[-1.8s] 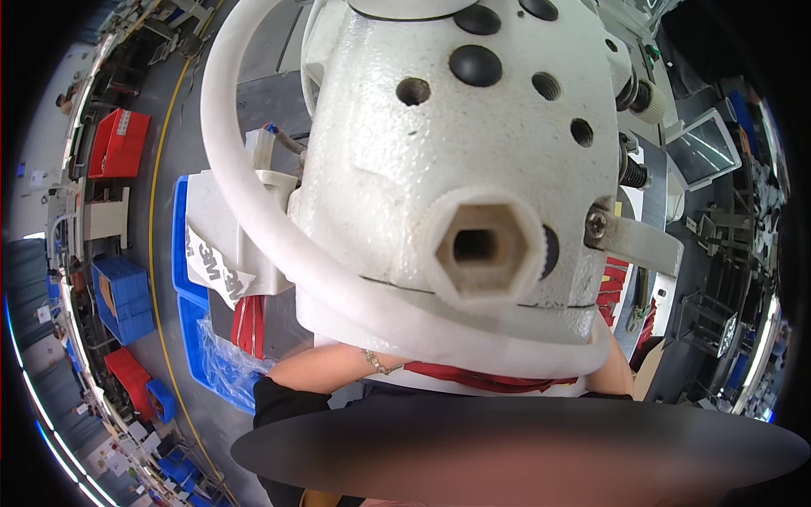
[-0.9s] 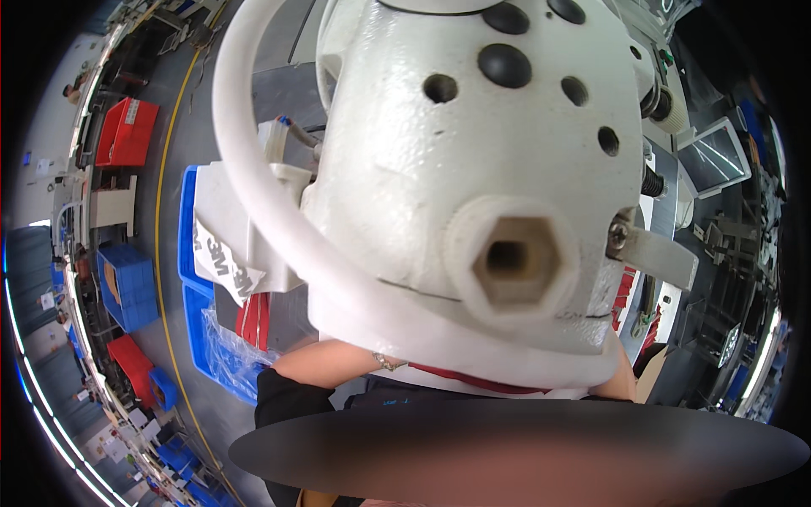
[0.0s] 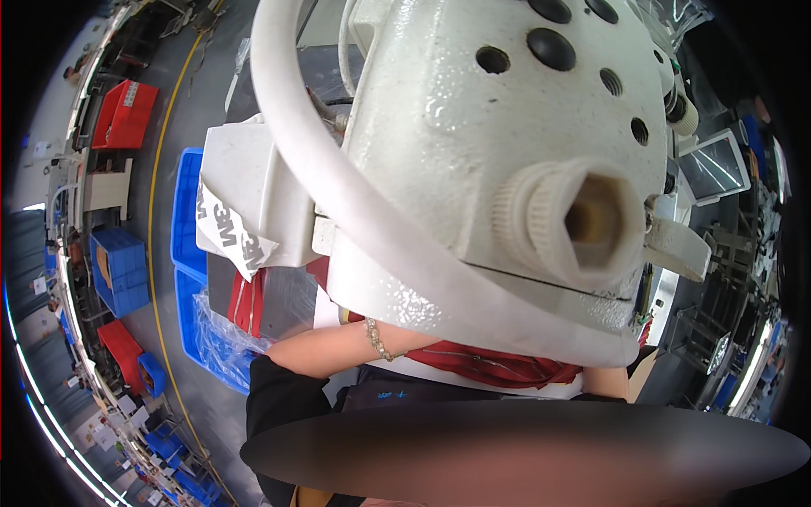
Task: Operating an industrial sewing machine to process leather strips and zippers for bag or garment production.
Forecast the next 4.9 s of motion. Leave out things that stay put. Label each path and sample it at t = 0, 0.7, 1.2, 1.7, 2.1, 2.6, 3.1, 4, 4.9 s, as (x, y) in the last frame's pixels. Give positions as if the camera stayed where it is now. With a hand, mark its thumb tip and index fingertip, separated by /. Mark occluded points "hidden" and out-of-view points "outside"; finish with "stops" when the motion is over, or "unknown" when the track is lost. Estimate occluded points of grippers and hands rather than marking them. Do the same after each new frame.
red zipper with leather end tab: hidden hidden hidden hidden (554, 269) (564, 257) (553, 251) (550, 248) (556, 245)
left hand: (474, 320)/(482, 278) (474, 316)/(481, 280) (444, 261)/(444, 250) (441, 259)/(457, 237) (445, 258)/(464, 235) (446, 249)/(467, 235) (437, 251)/(452, 225) (437, 250)/(453, 223) (437, 241)/(454, 219)
right hand: (546, 299)/(534, 279) (512, 283)/(501, 256) (496, 270)/(491, 249) (501, 262)/(492, 248) (500, 262)/(488, 244) (503, 264)/(487, 242) (480, 258)/(478, 232) stops

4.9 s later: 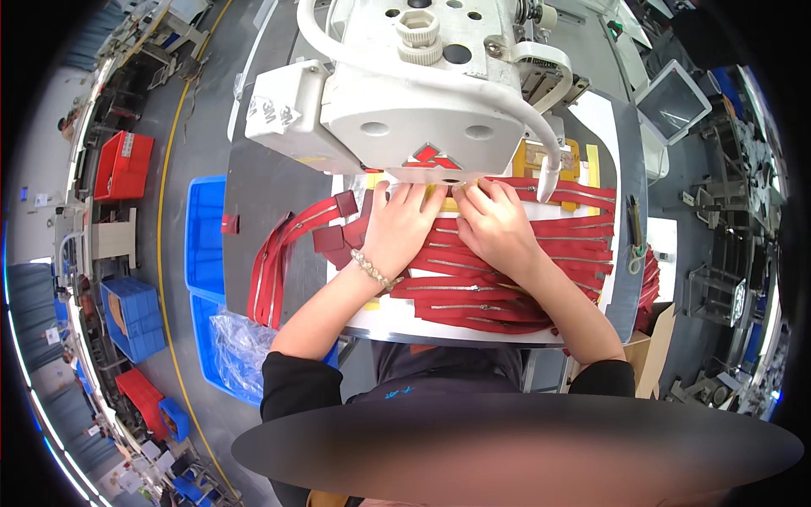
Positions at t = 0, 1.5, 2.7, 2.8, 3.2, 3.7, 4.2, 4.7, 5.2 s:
red zipper with leather end tab: (532, 189) (540, 170) (531, 190) (531, 190) (525, 191) stops
left hand: (427, 208)/(439, 186) (426, 185)/(419, 159) (415, 207)/(418, 177) (415, 207)/(418, 178) (413, 209)/(414, 180) (417, 207)/(422, 180) (408, 201)/(423, 183) stops
right hand: (466, 216)/(460, 189) (477, 206)/(471, 186) (477, 220)/(473, 208) (477, 221)/(473, 209) (484, 184)/(487, 164) (485, 177)/(497, 150) (487, 183)/(487, 179) (488, 178)/(498, 184) (460, 189)/(467, 186)

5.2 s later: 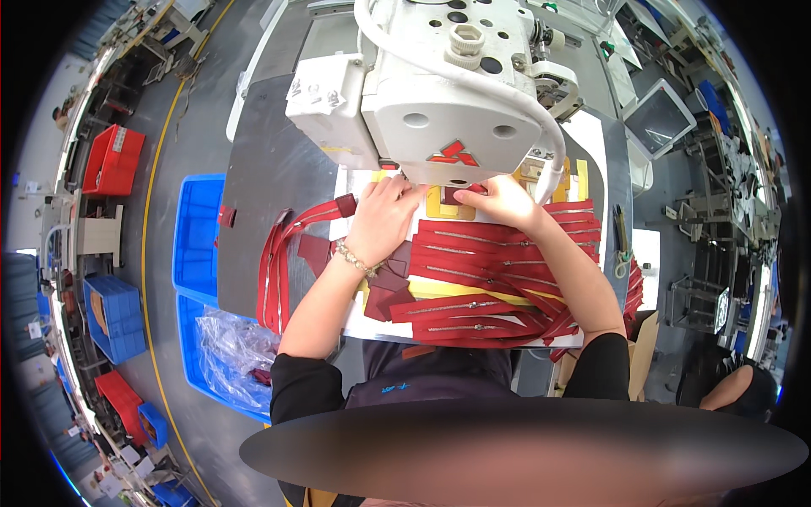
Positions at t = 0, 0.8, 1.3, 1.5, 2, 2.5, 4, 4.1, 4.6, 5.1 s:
red zipper with leather end tab: (517, 203) (536, 218) (446, 224) (450, 239) (446, 256) (446, 256) (442, 261) stops
left hand: (410, 206)/(427, 188) (428, 214)/(442, 195) (427, 215)/(434, 205) (422, 197)/(423, 216) (436, 211)/(434, 220) (433, 212)/(430, 225) (427, 222)/(426, 228) (427, 222)/(426, 228) (426, 224)/(425, 231) (423, 218)/(423, 229)
right hand: (457, 196)/(463, 194) (504, 217)/(507, 212) (461, 251)/(447, 233) (459, 264)/(442, 260) (455, 277)/(431, 267) (459, 281)/(431, 271) (459, 278)/(442, 270) stops

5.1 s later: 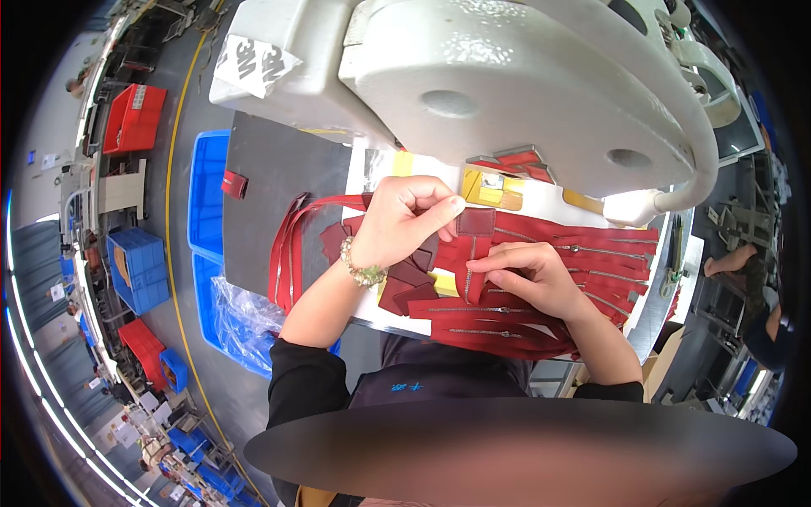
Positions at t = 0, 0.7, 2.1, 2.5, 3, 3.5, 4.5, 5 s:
red zipper with leather end tab: (473, 256) (472, 256) (471, 256) (474, 254) (475, 244) (426, 206) (313, 155) (313, 155)
red zipper with leather end tab: (298, 213) (298, 213) (298, 213) (298, 213) (298, 213) (298, 213) (273, 219) (264, 178)
red zipper with leather end tab: (279, 248) (279, 248) (279, 248) (279, 248) (279, 248) (279, 248) (252, 220) (232, 187)
left hand: (456, 202)/(456, 214) (456, 192)/(461, 208) (456, 221)/(466, 204) (454, 216)/(464, 202) (458, 218)/(463, 191) (402, 207)/(444, 195) (280, 223)/(233, 196) (273, 195)/(240, 162)
right hand: (491, 279)/(471, 267) (490, 279)/(470, 267) (489, 280)/(469, 267) (493, 278)/(471, 264) (503, 288)/(473, 257) (498, 259)/(456, 174) (518, 342)/(518, 313) (509, 324)/(512, 286)

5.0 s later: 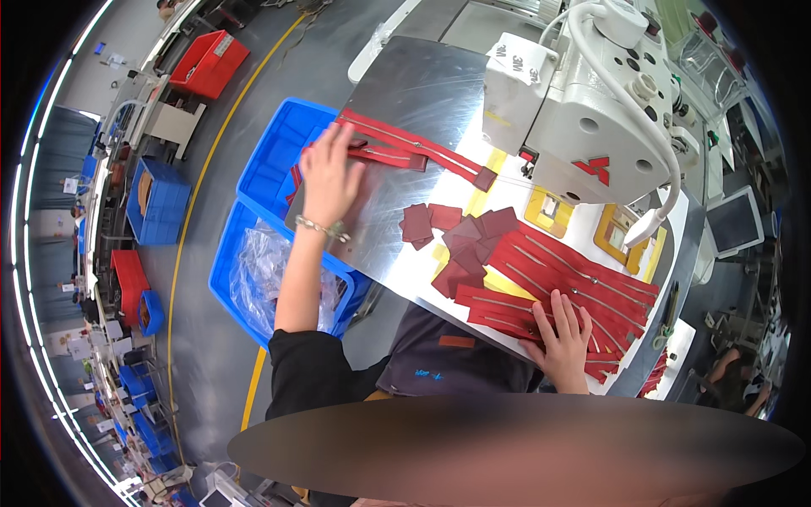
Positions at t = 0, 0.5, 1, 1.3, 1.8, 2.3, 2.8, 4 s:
red zipper with leather end tab: (332, 144) (342, 131) stops
small maroon leather piece: (416, 221) (411, 222) (407, 211) (429, 244) (511, 334) (524, 301) (525, 286) (528, 285)
left hand: (360, 169)/(349, 127) (422, 249)/(423, 198) (414, 226)/(413, 184) (429, 251)/(433, 251) (495, 349)/(512, 342) (515, 310)/(514, 303) (520, 288)/(514, 285) (528, 285)/(518, 278)
right hand: (523, 342)/(537, 305) (531, 328)/(552, 296) (536, 338)/(558, 310) (523, 364)/(517, 349) (517, 333)/(520, 338) (527, 309)/(527, 304) (529, 298)/(531, 290) (537, 293)/(535, 288)

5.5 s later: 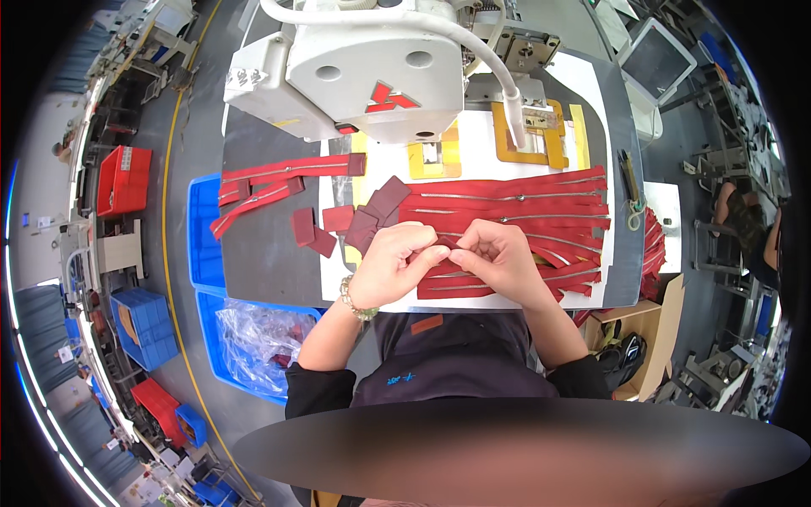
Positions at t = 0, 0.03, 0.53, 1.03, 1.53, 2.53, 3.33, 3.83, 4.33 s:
small maroon leather piece: (447, 246) (448, 244) (444, 228) (443, 233) (436, 238) (434, 153) stops
left hand: (447, 251)/(422, 255) (448, 251)/(422, 254) (444, 243)/(440, 245) (436, 234)/(434, 234) (433, 228)/(421, 240) (418, 179)/(423, 159) (428, 181)/(430, 162) (412, 186)/(418, 166) (416, 188)/(418, 174)
right hand: (455, 253)/(464, 255) (455, 253)/(464, 255) (453, 233)/(460, 240) (448, 239)/(456, 245) (442, 238)/(452, 244) (436, 153)/(447, 163) (460, 160)/(465, 154) (479, 178)/(448, 163) (473, 176)/(445, 164)

